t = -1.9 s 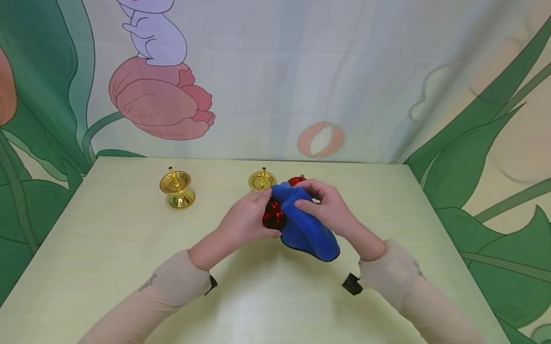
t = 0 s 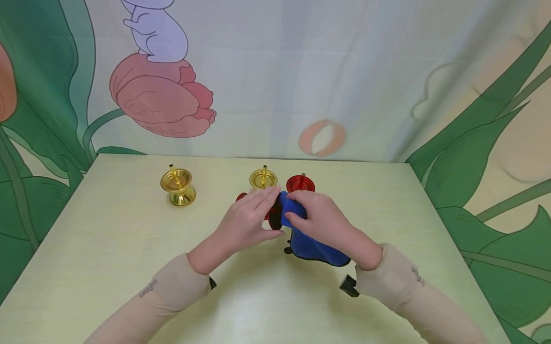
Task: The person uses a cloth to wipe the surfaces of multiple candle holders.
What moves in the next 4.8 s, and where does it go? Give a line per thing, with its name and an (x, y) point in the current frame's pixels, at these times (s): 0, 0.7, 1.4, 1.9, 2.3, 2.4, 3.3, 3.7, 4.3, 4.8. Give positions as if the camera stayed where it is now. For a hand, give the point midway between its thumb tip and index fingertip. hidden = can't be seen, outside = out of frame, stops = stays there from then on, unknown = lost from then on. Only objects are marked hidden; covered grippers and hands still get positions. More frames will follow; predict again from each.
blue cloth: (312, 245) (318, 212) (306, 250) (303, 252) (303, 251) (303, 251) (299, 246) (299, 249) (301, 249) (305, 253)
red candle holder: (268, 212) (265, 219) (268, 220) (267, 222) (269, 221) (269, 221) (268, 219) (268, 219) (265, 220) (265, 225)
left hand: (282, 209) (280, 215) (282, 220) (282, 222) (282, 218) (281, 218) (280, 214) (280, 217) stops
right hand: (285, 205) (281, 217) (285, 220) (281, 222) (281, 211) (280, 211) (280, 206) (280, 208) (279, 209) (283, 214)

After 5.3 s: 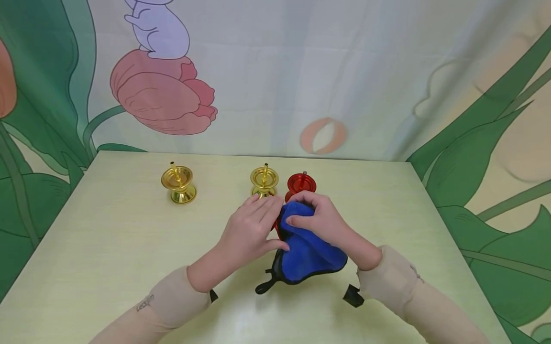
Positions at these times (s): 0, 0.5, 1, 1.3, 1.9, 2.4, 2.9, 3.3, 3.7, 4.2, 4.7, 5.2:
blue cloth: (307, 249) (308, 255) (306, 247) (307, 245) (319, 235) (307, 244) (302, 246) (308, 251) (309, 252) (307, 248) (310, 251) (307, 248)
red candle holder: (273, 225) (265, 230) (268, 224) (265, 225) (260, 213) (268, 215) (269, 220) (270, 230) (270, 230) (273, 219) (272, 230) (274, 218)
left hand: (286, 221) (283, 222) (282, 219) (279, 217) (268, 206) (280, 210) (282, 214) (283, 218) (283, 219) (278, 210) (281, 218) (278, 210)
right hand: (285, 207) (283, 216) (288, 202) (291, 205) (306, 197) (292, 201) (288, 206) (288, 210) (291, 210) (294, 206) (291, 211) (295, 204)

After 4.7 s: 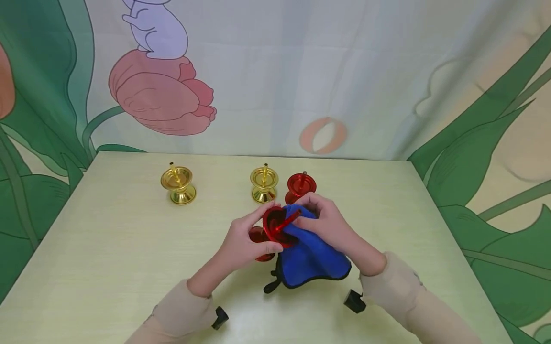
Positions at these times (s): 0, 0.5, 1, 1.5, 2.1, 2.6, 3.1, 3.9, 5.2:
blue cloth: (310, 252) (307, 248) (312, 255) (302, 246) (310, 249) (303, 223) (292, 235) (290, 244) (292, 245)
red candle holder: (272, 231) (273, 219) (271, 234) (272, 217) (272, 234) (266, 227) (258, 214) (261, 217) (268, 215)
left hand: (281, 218) (278, 211) (280, 216) (276, 209) (282, 224) (270, 210) (258, 198) (261, 202) (270, 198)
right hand: (291, 211) (295, 204) (291, 211) (292, 203) (287, 215) (300, 193) (292, 203) (285, 209) (291, 205)

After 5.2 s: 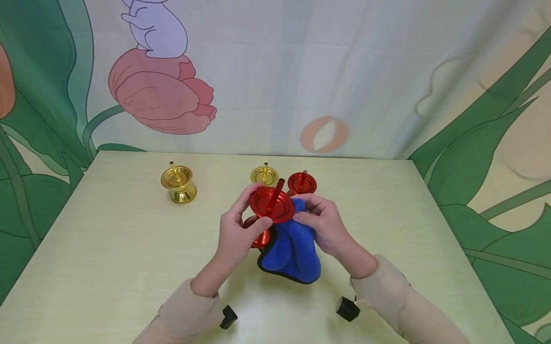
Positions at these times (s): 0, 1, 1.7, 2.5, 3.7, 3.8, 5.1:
blue cloth: (292, 245) (298, 246) (294, 240) (293, 239) (307, 248) (309, 249) (319, 251)
red candle holder: (268, 214) (273, 219) (271, 209) (270, 205) (237, 185) (236, 183) (227, 182)
left hand: (269, 197) (272, 197) (273, 193) (272, 192) (239, 174) (238, 172) (229, 174)
right hand: (291, 204) (293, 202) (293, 199) (291, 198) (303, 216) (305, 217) (314, 220)

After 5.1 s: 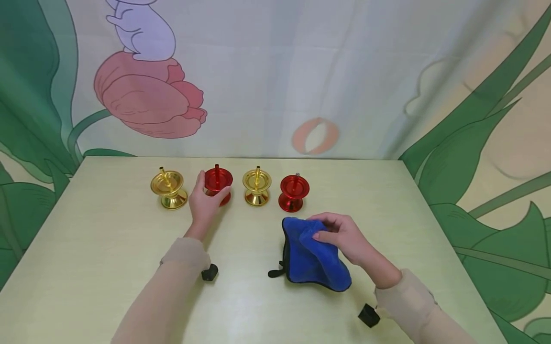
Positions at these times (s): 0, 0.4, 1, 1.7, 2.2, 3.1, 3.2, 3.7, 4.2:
blue cloth: (313, 254) (315, 253) (326, 242) (345, 227) (344, 228) (340, 228) (338, 227) (323, 220) (316, 228)
gold candle holder: (257, 187) (257, 187) (257, 187) (257, 187) (258, 187) (263, 197) (266, 200) (281, 215) (284, 221)
left hand: (221, 177) (216, 177) (239, 172) (258, 178) (259, 179) (266, 189) (268, 192) (283, 205) (289, 207)
right hand: (308, 223) (309, 221) (322, 212) (342, 200) (343, 201) (338, 200) (337, 199) (323, 191) (303, 196)

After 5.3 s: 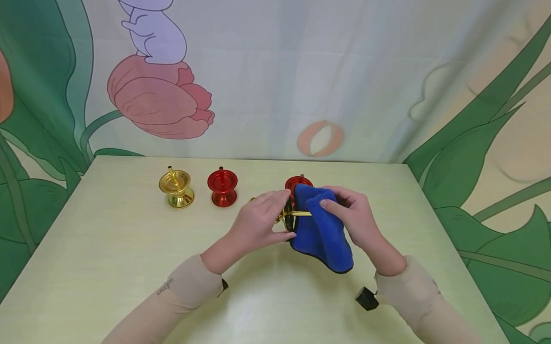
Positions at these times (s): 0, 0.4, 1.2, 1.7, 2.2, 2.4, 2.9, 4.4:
blue cloth: (322, 230) (315, 225) (336, 237) (319, 257) (317, 257) (320, 258) (317, 256) (313, 257)
gold candle holder: (284, 215) (285, 217) (282, 222) (285, 225) (285, 225) (286, 227) (285, 226) (279, 229)
left hand: (292, 211) (296, 210) (293, 216) (295, 221) (295, 223) (295, 224) (293, 223) (287, 227)
right hand: (316, 194) (304, 201) (292, 218) (294, 218) (294, 219) (295, 219) (293, 219) (289, 219)

